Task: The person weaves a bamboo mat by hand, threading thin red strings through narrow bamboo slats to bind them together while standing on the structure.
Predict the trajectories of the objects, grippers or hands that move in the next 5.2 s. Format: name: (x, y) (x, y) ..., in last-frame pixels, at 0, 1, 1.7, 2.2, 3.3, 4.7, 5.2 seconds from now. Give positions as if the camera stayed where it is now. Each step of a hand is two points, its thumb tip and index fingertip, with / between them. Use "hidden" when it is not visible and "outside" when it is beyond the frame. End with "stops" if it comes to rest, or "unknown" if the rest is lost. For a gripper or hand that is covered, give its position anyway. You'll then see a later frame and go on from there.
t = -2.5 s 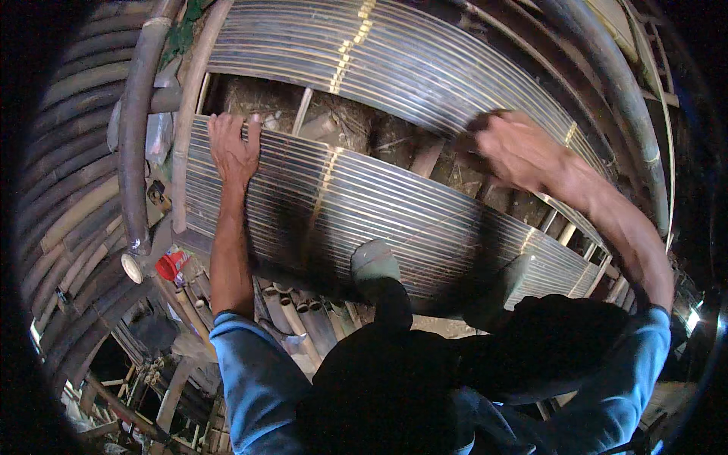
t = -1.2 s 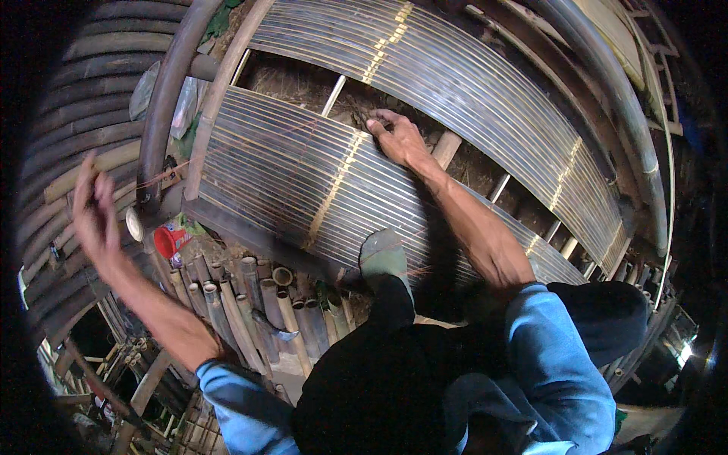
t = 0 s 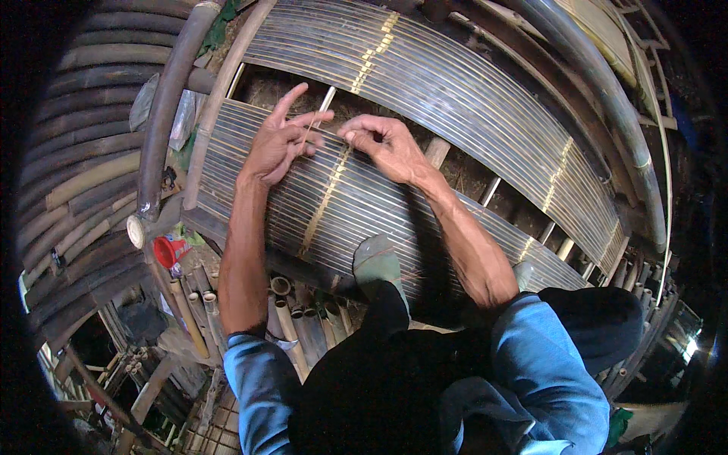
thin red string: (313, 129) (303, 111) (402, 94) (392, 142) (212, 206) (298, 142) (300, 142)
left hand: (307, 132)/(310, 97) (255, 61)/(278, 46) (272, 283)/(268, 288) (328, 231)/(318, 206) (90, 360)/(78, 352) (293, 158)/(280, 157) (282, 160)/(282, 169)
right hand: (348, 136)/(343, 136) (312, 152)/(321, 166) (590, 58)/(582, 108) (565, 109)/(514, 150) (368, 147)/(373, 149) (341, 146)/(358, 149) (340, 146)/(354, 146)

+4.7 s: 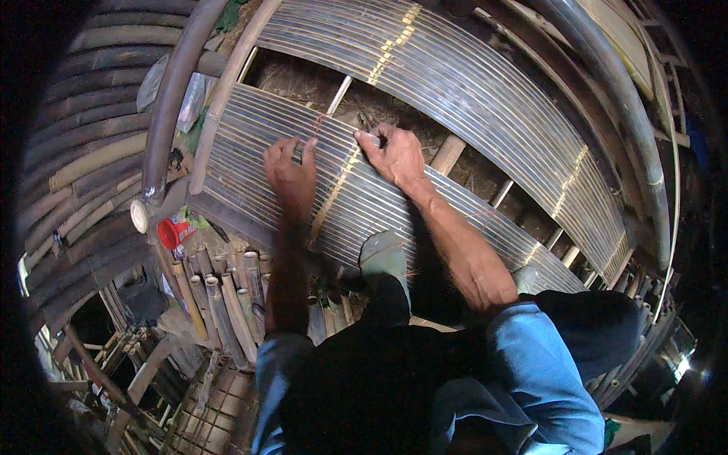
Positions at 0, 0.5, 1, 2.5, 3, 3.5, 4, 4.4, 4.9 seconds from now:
thin red string: (315, 127) (317, 128) (260, 135) hidden hidden (305, 130) (285, 123) (157, 147) (329, 101)
long narrow bamboo slat: hidden hidden hidden (534, 226) (513, 215) (435, 169) (446, 173) stops
small dark thread snips: (366, 123) (368, 123) (365, 115) hidden hidden hidden hidden hidden (364, 105)
left hand: (310, 144)/(295, 141) (297, 145)/(297, 154) (175, 128)/(182, 150) (441, 165)/(439, 154) (427, 152)/(419, 146) (292, 120)/(276, 109) (272, 140)/(271, 139) (93, 173)/(100, 158) (311, 92)/(315, 81)
right hand: (359, 135)/(376, 139) (358, 135)/(372, 136) (375, 136)/(385, 129) (501, 196)/(509, 194) (490, 193)/(493, 199) (491, 202)/(497, 214) (486, 189)/(490, 187) (406, 147)/(413, 137) (362, 110)/(367, 95)

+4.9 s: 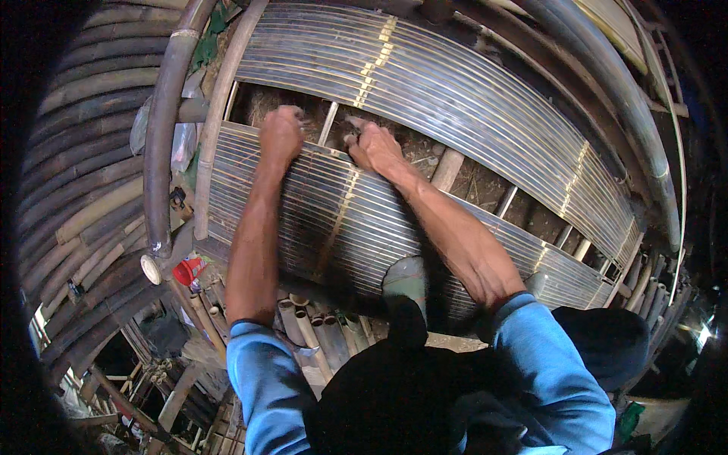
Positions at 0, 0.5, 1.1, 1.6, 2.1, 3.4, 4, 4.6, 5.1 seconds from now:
thin red string: (318, 131) (318, 139) (294, 155) (260, 218) (312, 165) (322, 170) stops
thin red string: (440, 293) (440, 293) (440, 293) (440, 293) (440, 293) (440, 293) (440, 293) (480, 264) (468, 207)
small dark thread snips: (354, 132) hidden hidden hidden (363, 146) hidden hidden hidden hidden
left hand: (299, 125)/(301, 113) (290, 127)/(294, 108) (181, 220)/(170, 209) (188, 411)/(184, 410) (288, 183)/(269, 179) (227, 222)/(208, 232) (446, 248)/(440, 245) (448, 258)/(445, 259) (412, 164)/(394, 156)
right hand: (352, 138)/(355, 120) (360, 133)/(353, 134) (398, 111)/(395, 117) (368, 128)/(369, 113) (368, 155)/(372, 158) (473, 181)/(479, 179) (515, 227)/(519, 230) (491, 276)/(486, 242) (528, 220)/(525, 212)

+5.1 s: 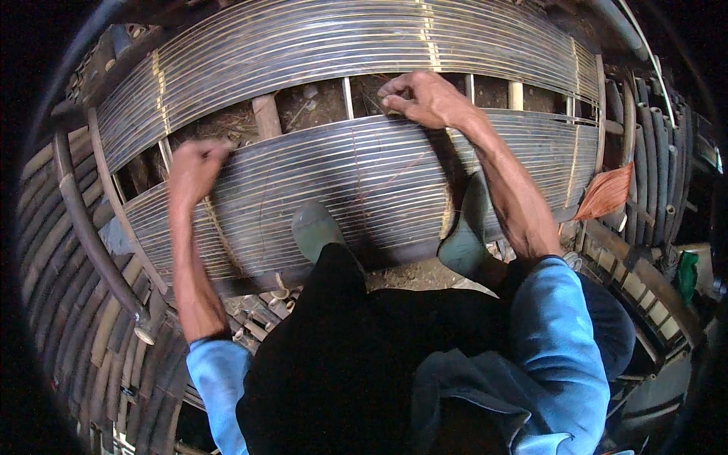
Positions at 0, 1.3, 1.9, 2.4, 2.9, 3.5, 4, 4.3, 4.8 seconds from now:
thin red string: (318, 134) (340, 122) (394, 139) (188, 80) (305, 127) (321, 148) (288, 158) (291, 187) (325, 130)
left hand: (226, 144)/(218, 148) (312, 112)/(314, 105) (70, 245)/(50, 228) (143, 233)/(150, 228) (195, 289)/(186, 298) (325, 202)/(330, 211) (257, 388)/(265, 394) (252, 366)/(246, 373) (316, 143)/(311, 149)
right hand: (386, 101)/(386, 95) (359, 95)/(361, 96) (412, 57)/(416, 45) outside (413, 104)/(411, 92) (374, 110)/(375, 105) (373, 112)/(379, 115) (366, 114)/(366, 110) (354, 119)/(342, 112)

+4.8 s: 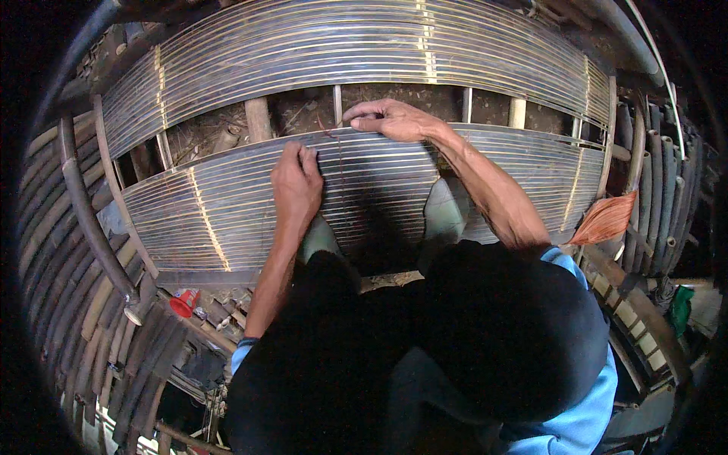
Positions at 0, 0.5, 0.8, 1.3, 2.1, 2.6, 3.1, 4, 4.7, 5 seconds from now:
thin red string: (324, 132) (316, 149) (315, 154) (291, 198) (346, 163) (346, 163) (346, 163) (346, 163) hidden hidden
thin red string: hidden hidden hidden hidden (470, 150) (467, 152) (453, 103) (423, 106) (375, 212) (384, 204)
small dark thread snips: hidden hidden (365, 109) (286, 200) hidden hidden hidden hidden hidden hidden
left hand: (311, 146)/(306, 151) (278, 177)/(295, 194) (233, 176)/(255, 209) (239, 198)/(260, 226) (252, 167)/(213, 161) (442, 159)/(438, 163) (424, 110)/(414, 108) (288, 117)/(272, 109) (401, 183)/(381, 159) (404, 161)/(400, 172)
right hand: (353, 125)/(343, 116) (349, 128)/(343, 125) (355, 125)/(371, 126) (312, 189)/(305, 177) (472, 152)/(455, 141) (509, 162)/(511, 147) (489, 117)/(480, 106) (491, 192)/(487, 192) (377, 291)/(381, 287) (466, 211)/(447, 207)

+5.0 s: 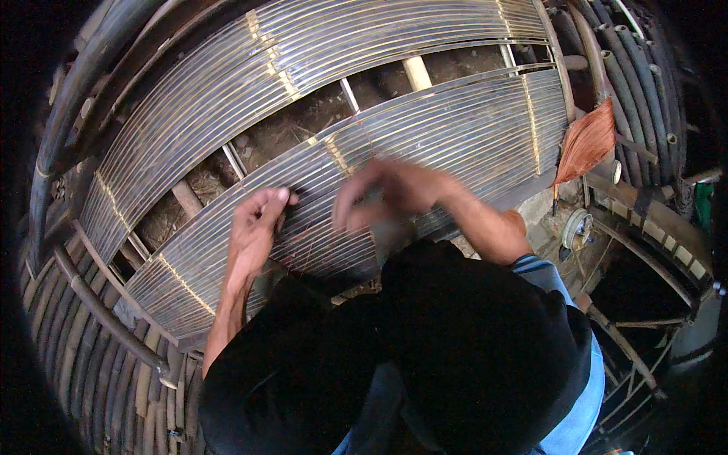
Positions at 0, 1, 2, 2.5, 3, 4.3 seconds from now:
thin red string: (305, 233) (302, 225) (376, 168) hidden hidden hidden
thin red string: hidden hidden hidden (518, 95) (498, 77) (538, 65)
left hand: (285, 195)/(293, 204) (248, 262)/(264, 289) (185, 228)/(187, 244) (179, 210)/(174, 237) (181, 109)/(164, 87) (546, 48)/(547, 69)
right hand: (349, 220)/(339, 221) (318, 207)/(328, 184) (487, 166)/(492, 159) (514, 104)/(524, 111) (503, 80)/(506, 87) (544, 70)/(527, 70)

